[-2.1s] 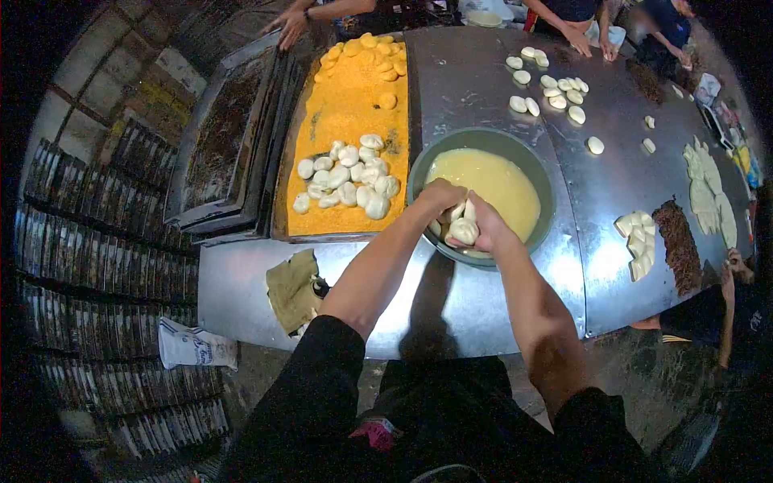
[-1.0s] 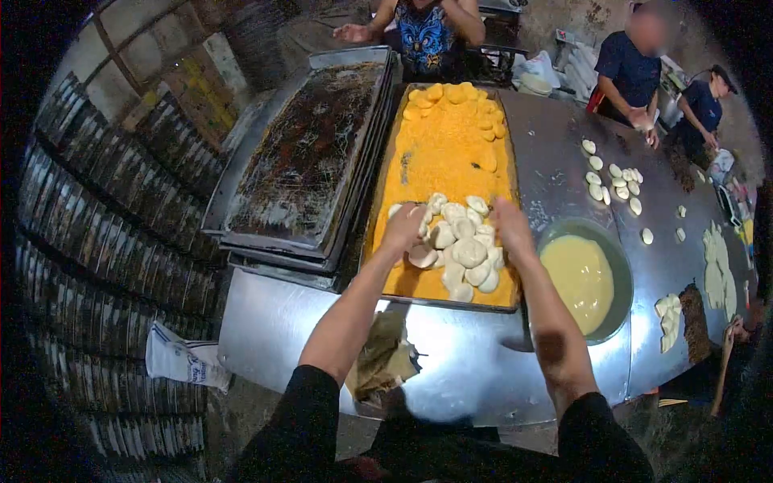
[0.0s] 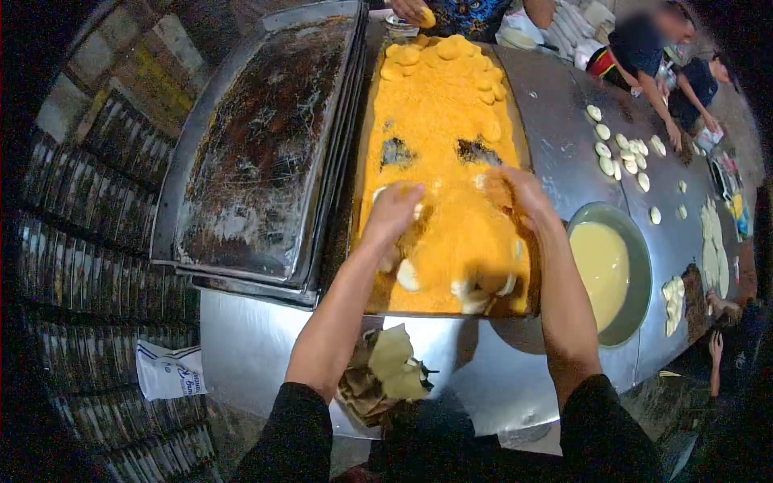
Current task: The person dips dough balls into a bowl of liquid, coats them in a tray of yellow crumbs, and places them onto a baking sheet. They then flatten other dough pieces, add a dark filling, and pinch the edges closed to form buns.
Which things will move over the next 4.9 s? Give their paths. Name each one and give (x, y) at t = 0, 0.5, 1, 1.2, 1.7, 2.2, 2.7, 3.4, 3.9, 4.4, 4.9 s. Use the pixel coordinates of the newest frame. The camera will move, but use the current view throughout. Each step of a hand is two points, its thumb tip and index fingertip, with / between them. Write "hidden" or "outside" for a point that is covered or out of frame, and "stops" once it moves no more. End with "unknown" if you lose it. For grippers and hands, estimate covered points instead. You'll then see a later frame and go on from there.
bunch of dough balls: (473, 280) hidden hidden hidden (454, 227) (454, 237) (446, 211) (447, 183) (459, 212) (456, 223) (447, 242)
left hand: (419, 189)/(413, 189) (393, 124)/(374, 123) (421, 129)/(428, 140) (434, 151)/(439, 164) (425, 194)/(415, 191) (428, 228)/(423, 221) (395, 182)/(379, 178) (417, 146)/(422, 156) (423, 170)/(435, 177) (436, 212)/(413, 209) (431, 246)/(435, 249)
right hand: (500, 168)/(488, 179) (443, 99)/(459, 96) (432, 125)/(427, 133) (459, 143)/(447, 163) (490, 194)/(482, 194) (486, 228)/(489, 228) (483, 148)/(479, 147) (422, 147)/(426, 145) (477, 174)/(470, 183) (480, 214)/(491, 216) (451, 250)/(455, 251)

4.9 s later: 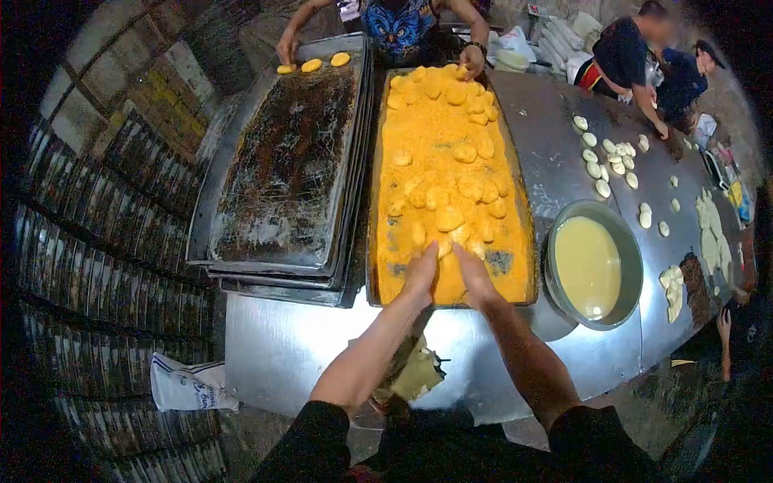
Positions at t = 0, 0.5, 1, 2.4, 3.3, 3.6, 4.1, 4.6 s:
bunch of dough balls: (449, 235) (452, 217) (455, 205) (434, 168) (456, 209) (446, 132) stops
handful of crumb-coated dough balls: hidden hidden hidden hidden hidden hidden (461, 248) (460, 231)
left hand: (437, 244)/(441, 249) (427, 205)/(410, 206) (420, 179)/(412, 180) (412, 157)/(403, 160) (448, 179)/(452, 190) (410, 123)/(409, 136) (418, 214)/(413, 214) (450, 194)/(441, 201)
right hand: (455, 249)/(459, 252) (493, 197)/(478, 196) (469, 168)/(473, 169) (441, 139)/(438, 143) (452, 174)/(452, 183) (487, 119)/(477, 128) (468, 213)/(482, 203) (468, 196)/(469, 199)

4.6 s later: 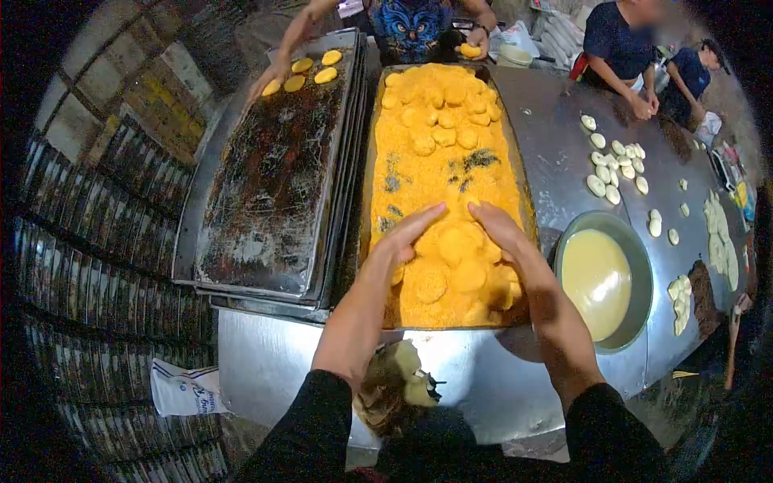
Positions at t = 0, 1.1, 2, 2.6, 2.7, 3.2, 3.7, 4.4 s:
handful of crumb-coated dough balls: (459, 245) (457, 163) hidden hidden hidden hidden hidden hidden
handful of crumb-coated dough balls: hidden hidden hidden (461, 270) (462, 266) (435, 144) hidden hidden
left hand: (448, 208)/(438, 212) (428, 233)/(432, 239) (416, 265)/(391, 244) (453, 239)/(463, 246) (456, 235)/(464, 244) (424, 195)/(408, 184) (458, 233)/(455, 211) (440, 262)/(433, 243)
right hand: (467, 208)/(469, 209) (468, 231)/(467, 226) (478, 249)/(491, 227) (475, 246)/(465, 240) (480, 240)/(470, 233) (462, 270)/(473, 251) (480, 208)/(483, 210) (483, 255)/(481, 240)

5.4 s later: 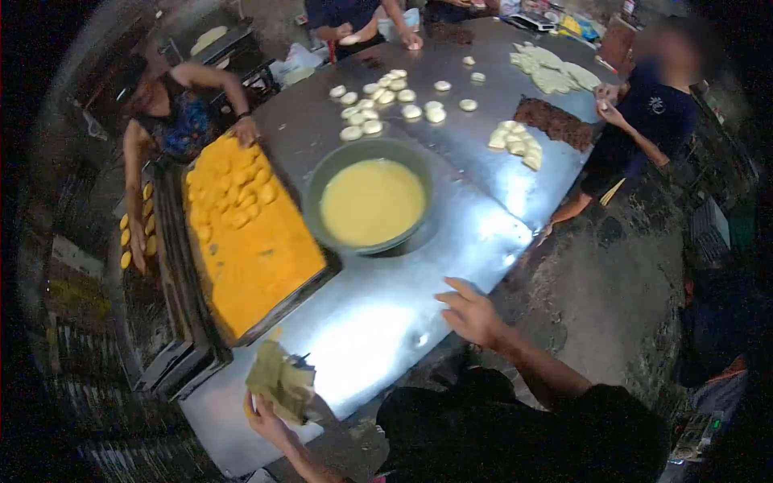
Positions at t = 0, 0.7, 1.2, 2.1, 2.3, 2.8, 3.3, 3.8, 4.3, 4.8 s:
white dough piece: hidden hidden (495, 146) (483, 160) (499, 166) (494, 185) (503, 194) (493, 186) (484, 185) (497, 161)
left hand: (258, 396)/(250, 389) (501, 209)/(498, 206) (499, 134)/(488, 133) (501, 134)/(503, 143) (507, 136)/(513, 145) (499, 157)/(499, 161) (515, 167)/(508, 171) (496, 163)/(497, 164) (494, 172)/(480, 166) (499, 131)/(505, 136)
right hand: (446, 315)/(440, 296) (563, 254)/(563, 242) (560, 165)/(555, 157) (509, 130)/(505, 140) (515, 118)/(520, 136) (529, 120)/(529, 113) (537, 120)/(535, 118) (511, 162)/(500, 156) (508, 155)/(503, 150) (520, 129)/(511, 120)

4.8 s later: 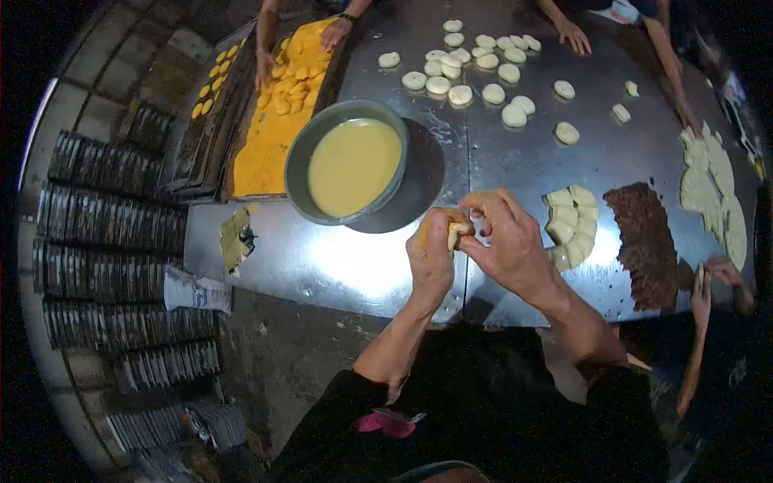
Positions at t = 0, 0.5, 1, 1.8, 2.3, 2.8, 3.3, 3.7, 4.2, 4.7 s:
white dough piece: (458, 233) (430, 231) (502, 294) (455, 291) (424, 289) (295, 231) stops
white dough piece: hidden hidden (541, 264) (569, 250) (320, 283) (290, 305) (418, 245) (476, 263) (487, 255) (402, 259)
left hand: (436, 214)/(460, 222) (395, 220)/(425, 229) (467, 282)/(472, 277) (564, 254)/(556, 253) (322, 272)/(326, 273) (282, 302)/(292, 296) (387, 241)/(405, 232) (471, 249)/(477, 251) (483, 244)/(488, 245) (398, 263)/(405, 248)
right hand: (464, 237)/(463, 215) (420, 242)/(419, 229) (498, 308)/(498, 297) (473, 277)/(475, 250) (410, 295)/(399, 268) (289, 298)/(292, 293) (432, 243)/(443, 243) (621, 250)/(628, 246) (546, 250)/(544, 239) (416, 248)/(414, 234)

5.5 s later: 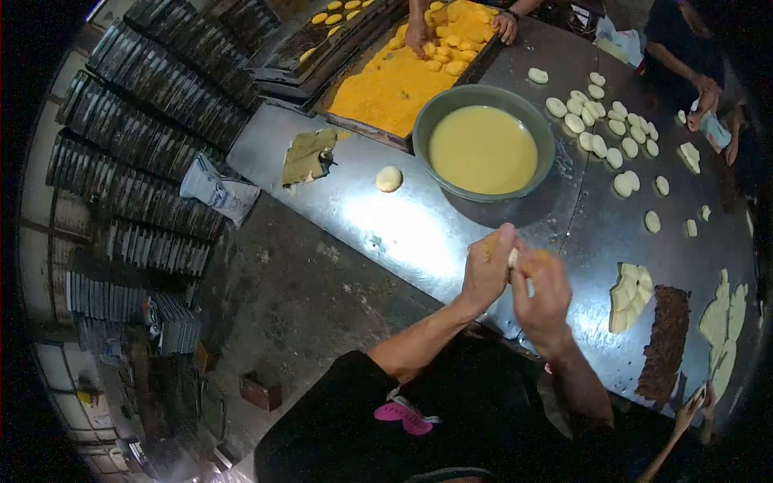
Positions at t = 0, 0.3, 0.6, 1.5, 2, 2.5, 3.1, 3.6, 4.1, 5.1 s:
white dough piece: (516, 258) (518, 258) (521, 266) (518, 291) (517, 303) (366, 207) stops
white dough piece: hidden hidden hidden (619, 298) (449, 259) (363, 269) (565, 253) (576, 275) (545, 274) (542, 252)
left hand: (506, 229)/(518, 254) (509, 224)/(535, 243) (517, 234)/(533, 259) (628, 300)/(615, 291) (448, 247)/(445, 249) (352, 264)/(356, 261) (548, 254)/(552, 252) (576, 276)/(574, 270) (549, 272)/(549, 269) (538, 259)/(539, 238)
right hand: (518, 268)/(521, 261) (540, 257)/(544, 244) (525, 292)/(525, 273) (552, 309)/(566, 285) (514, 304)/(520, 283) (361, 261)/(362, 258) (549, 284)/(555, 274) (642, 351)/(647, 350) (628, 345)/(632, 342) (542, 271)/(545, 260)

